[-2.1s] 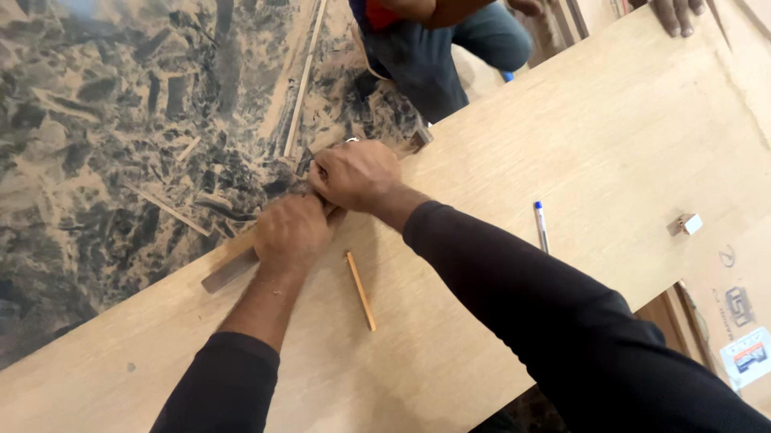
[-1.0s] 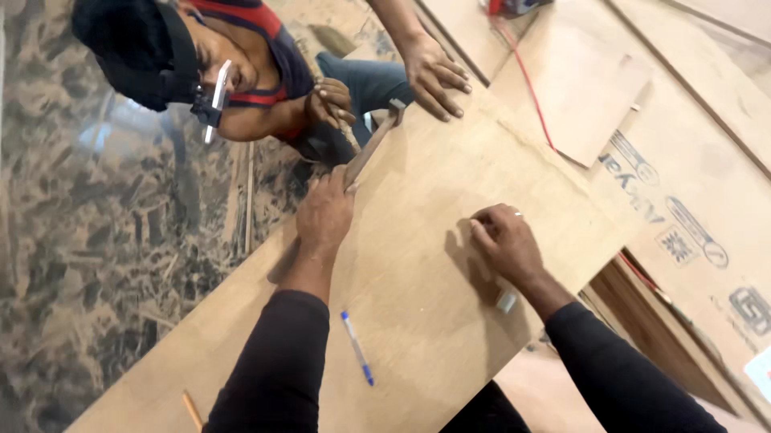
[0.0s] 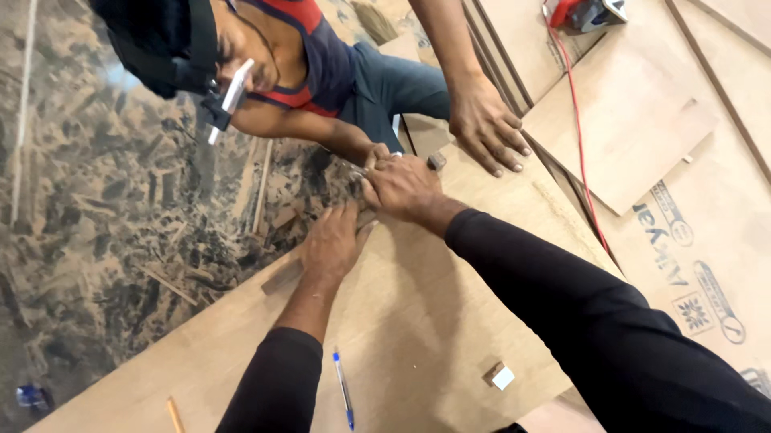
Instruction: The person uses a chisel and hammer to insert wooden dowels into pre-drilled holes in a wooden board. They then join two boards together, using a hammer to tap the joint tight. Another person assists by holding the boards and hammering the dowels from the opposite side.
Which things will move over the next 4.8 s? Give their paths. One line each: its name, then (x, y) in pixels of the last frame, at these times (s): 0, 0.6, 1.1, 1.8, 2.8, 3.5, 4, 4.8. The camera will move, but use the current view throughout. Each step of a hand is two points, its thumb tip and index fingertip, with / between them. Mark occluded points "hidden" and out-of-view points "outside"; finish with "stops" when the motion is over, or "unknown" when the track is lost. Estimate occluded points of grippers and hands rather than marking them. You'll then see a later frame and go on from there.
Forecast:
wooden-handled hammer: (363, 216) (367, 219) (369, 219) (372, 218) (319, 259) (322, 254) stops
left hand: (376, 226)/(358, 207) (379, 226)/(358, 218) (383, 224)/(356, 216) (382, 226)/(358, 219) (335, 260)/(320, 247) stops
right hand: (365, 185)/(375, 184) (365, 174)/(385, 181) (366, 176)/(384, 186) (397, 145)/(397, 163) (306, 224)/(328, 226) (312, 226)/(331, 226) stops

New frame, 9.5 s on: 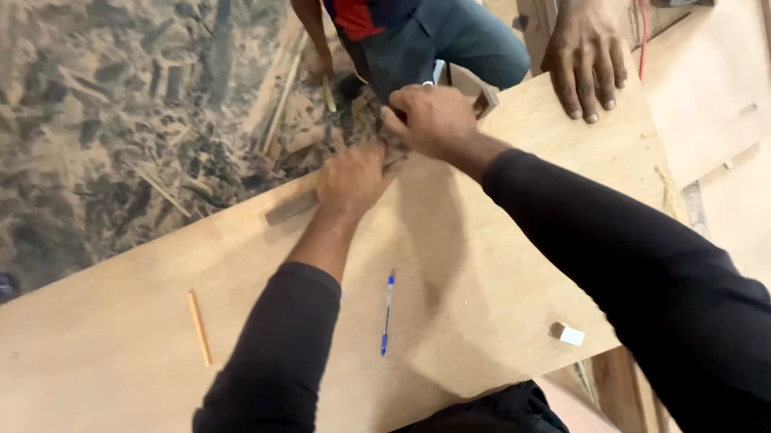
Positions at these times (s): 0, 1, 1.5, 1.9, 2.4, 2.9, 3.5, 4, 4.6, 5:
wooden-handled hammer: (388, 159) (273, 410) outside outside outside outside outside outside outside outside
thin orange wooden dowel: (200, 327) (200, 327) outside outside outside outside outside outside outside outside
left hand: (401, 165)/(376, 158) outside outside outside outside outside outside outside outside outside
right hand: (378, 117)/(398, 119) (442, 307)/(444, 271) (194, 344)/(204, 316) unknown

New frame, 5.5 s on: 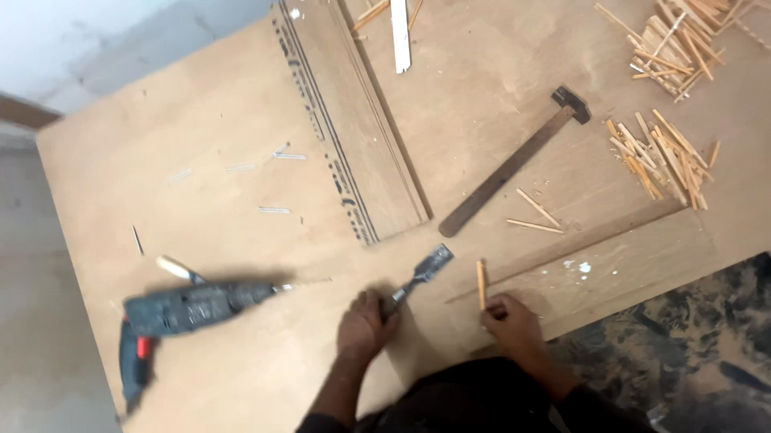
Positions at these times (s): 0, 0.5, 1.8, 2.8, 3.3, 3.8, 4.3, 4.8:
thin orange wooden dowel: (482, 290) (419, 350) (416, 356) stops
wide steel chisel: (405, 290) (345, 336) (319, 369) (345, 377) (348, 376) (350, 376) (388, 358) (392, 354)
left hand: (398, 317)/(379, 298) (323, 365)/(326, 336) (292, 405)/(302, 374) (319, 405)/(340, 375) (322, 402)/(340, 375) (326, 404)/(341, 379) (352, 387)/(368, 365) (356, 386)/(371, 363)
right hand: (483, 314)/(488, 306) (413, 357)/(415, 362) (384, 361)/(420, 355) (397, 364)/(445, 373) stops

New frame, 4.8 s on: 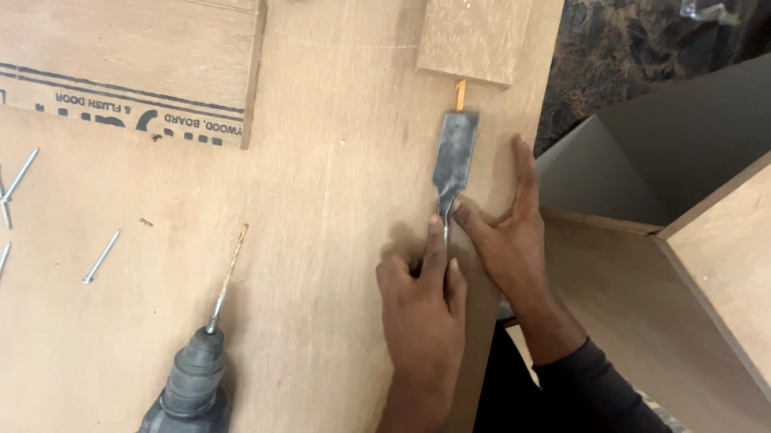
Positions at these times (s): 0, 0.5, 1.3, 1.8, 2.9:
thin orange wooden dowel: (460, 99) (460, 99) (451, 116) (463, 138) (467, 123)
wide steel chisel: (446, 212) (442, 213) (416, 229) (405, 228) (421, 262)
left hand: (453, 287)/(436, 245) (456, 251)/(439, 202) (429, 285)/(405, 238) (420, 285)/(394, 240) (422, 317)/(411, 264)
right hand: (455, 207)/(521, 140) (456, 206)/(522, 141) (430, 208)/(444, 157) (440, 201)/(445, 167) (454, 198)/(508, 149)

